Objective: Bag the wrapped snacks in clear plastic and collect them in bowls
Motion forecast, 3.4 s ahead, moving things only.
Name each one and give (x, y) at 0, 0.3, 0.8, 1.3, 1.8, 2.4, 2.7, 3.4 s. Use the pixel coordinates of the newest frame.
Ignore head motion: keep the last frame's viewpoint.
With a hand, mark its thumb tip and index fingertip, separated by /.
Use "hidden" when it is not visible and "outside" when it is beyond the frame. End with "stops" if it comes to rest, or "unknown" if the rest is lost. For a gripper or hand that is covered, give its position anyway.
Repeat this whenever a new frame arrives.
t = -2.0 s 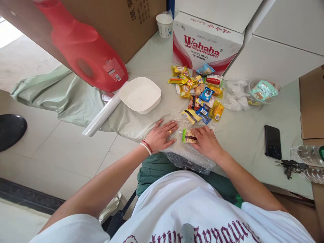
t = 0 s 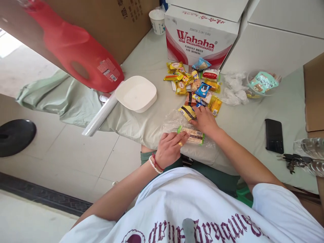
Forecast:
clear plastic sheet: (190, 134) (187, 135) (183, 136) (186, 136) (197, 137) (198, 139) (195, 139) (187, 133)
left hand: (177, 144)/(189, 138) (183, 141)/(189, 137) (154, 117)/(157, 116) (169, 135)/(166, 136) (189, 146)/(193, 132) (187, 146)/(192, 133) (187, 146)/(192, 133) (182, 150)/(191, 138)
right hand: (191, 119)/(193, 107) (191, 133)/(187, 130) (190, 144)/(178, 140) (193, 146)/(185, 138) (210, 136)/(210, 130) (223, 133)/(220, 134) (205, 141)/(206, 139) (190, 142)/(186, 133)

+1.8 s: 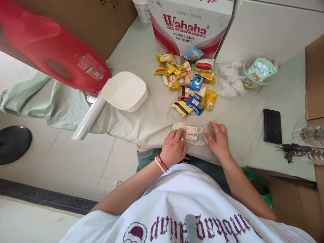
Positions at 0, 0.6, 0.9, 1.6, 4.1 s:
green-ended cracker packet: (188, 137) (186, 138) (187, 139) hidden (271, 71)
green-ended cracker packet: (186, 131) (185, 131) (186, 133) (181, 130) (268, 68)
clear plastic sheet: (191, 134) (193, 136) (190, 136) (181, 130) (270, 69)
left hand: (185, 143)/(188, 129) (183, 144)/(187, 130) (183, 144)/(187, 130) (178, 147)/(186, 135) (158, 126)/(161, 123)
right hand: (205, 131)/(206, 125) (218, 128)/(216, 129) (200, 137)/(201, 135) (185, 139)/(181, 130) (275, 67)/(270, 71)

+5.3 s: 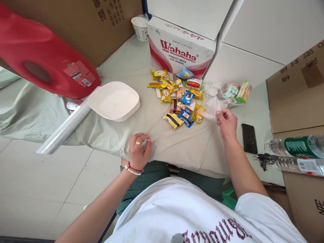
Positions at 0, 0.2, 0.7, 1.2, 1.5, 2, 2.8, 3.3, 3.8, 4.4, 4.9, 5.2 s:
clear plastic sheet: (213, 107) (193, 128) (172, 149) (163, 144) (178, 144) (178, 145) (180, 153) (194, 150) (197, 153) (179, 144) (174, 138) (182, 142)
crumpled clear plastic: (213, 107) (213, 107) (211, 110) (199, 77) stops
left hand: (151, 140)/(150, 140) (175, 139)/(176, 133) (173, 144)/(171, 140) (167, 146)/(157, 133) (172, 141)/(165, 141) (167, 135)/(163, 139) (174, 141)/(170, 145) (195, 153)/(190, 141) (194, 155)/(197, 147) (169, 136)/(169, 128) (153, 130)/(151, 135) (164, 141)/(171, 136)
right hand: (217, 110)/(218, 112) (200, 133)/(201, 133) (212, 114)/(218, 110) (190, 103)/(196, 90) (183, 143)/(184, 141) (184, 147)/(186, 132) (196, 146)/(190, 153) (200, 152)/(197, 162) (208, 151)/(207, 157) (205, 141)/(196, 135) (190, 136)/(190, 138) (191, 138)/(190, 141)

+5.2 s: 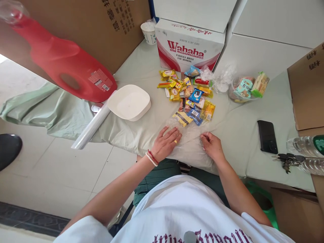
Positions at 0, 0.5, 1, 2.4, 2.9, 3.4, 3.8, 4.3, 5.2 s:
green-ended cracker packet: hidden hidden hidden (199, 82) (175, 101) (191, 146) stops
red and white snack packet: (202, 81) (202, 81) hidden (203, 73) (202, 83) stops
left hand: (174, 139)/(181, 134) (171, 138)/(172, 125) (170, 138)/(171, 125) (169, 138)/(170, 126) (169, 138)/(170, 126) (164, 140)/(169, 129) (163, 143)/(167, 132) (164, 137)/(168, 131) (162, 139)/(169, 131)
right hand: (201, 136)/(200, 139) (213, 99)/(211, 101) unknown

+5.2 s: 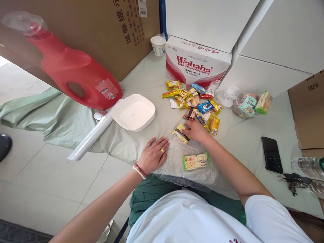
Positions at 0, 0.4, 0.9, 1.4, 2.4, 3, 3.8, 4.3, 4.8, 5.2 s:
clear plastic sheet: (192, 161) (192, 161) (192, 161) (192, 161) (187, 159) (186, 158) (182, 148) (180, 156) (188, 154) (192, 156)
green-ended cracker packet: (196, 161) (196, 161) (196, 161) (196, 161) (183, 163) (186, 162) (186, 162) (186, 161) stops
yellow packet with black stripe: (181, 134) (182, 136) (214, 138) (193, 162) (186, 163) (187, 163) (187, 163) (184, 159) (187, 157) (188, 156)
left hand: (165, 152)/(173, 143) (165, 152)/(173, 143) (166, 151)/(172, 143) (166, 152)/(170, 144) (159, 162)/(165, 150) (162, 170)/(167, 169) (166, 146)/(158, 135) (163, 146)/(163, 146) (183, 155)/(187, 155) (184, 167)/(190, 153)
right hand: (181, 129)/(184, 127) (177, 126)/(179, 127) (208, 121)/(210, 123) (191, 169)/(189, 153) (185, 170)/(184, 151) (211, 176)/(205, 177) (185, 135)/(186, 124) (189, 164)/(177, 159) (187, 170)/(179, 165) (204, 157)/(205, 157)

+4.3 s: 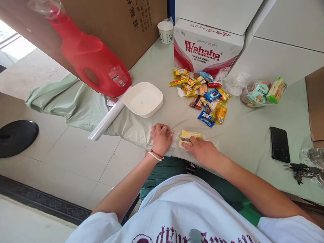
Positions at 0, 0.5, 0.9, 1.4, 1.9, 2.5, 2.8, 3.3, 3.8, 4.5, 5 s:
green-ended cracker packet: (276, 90) (276, 90) (276, 90) (276, 90) (276, 90) (276, 90) (276, 90) hidden hidden (287, 92) (320, 95)
clear plastic sheet: (277, 90) (277, 90) (277, 90) (277, 90) (277, 90) (277, 90) (277, 90) hidden hidden (288, 93) (321, 95)
clear plastic sheet: (186, 139) (195, 138) (198, 140) (188, 134) (191, 127) (196, 140) (204, 134) hidden hidden (266, 92) (297, 94)
green-ended cracker packet: (192, 144) (192, 143) (193, 143) hidden hidden (192, 141) (201, 136) hidden hidden (271, 90) (303, 92)
yellow packet with black stripe: (191, 138) (194, 136) (195, 136) (190, 132) (194, 125) (199, 135) (209, 127) hidden hidden (265, 89) (296, 91)
clear plastic bowl of snacks: (259, 95) (259, 95) (259, 95) (259, 95) (259, 95) (259, 95) (259, 95) (259, 95) (257, 95) (272, 97) (304, 99)
left hand: (170, 132)/(170, 132) (189, 139)/(193, 140) (190, 151)/(196, 139) (175, 153)/(183, 153) (172, 141)/(176, 142) (187, 135)/(185, 128) (197, 133)/(194, 130) (177, 134)/(178, 133) stops
right hand: (194, 148)/(183, 144) (193, 153)/(185, 149) (209, 142)/(210, 142) (177, 143)/(179, 140) (183, 134)/(181, 133) (197, 133)/(194, 134) (204, 135)/(206, 123) unknown

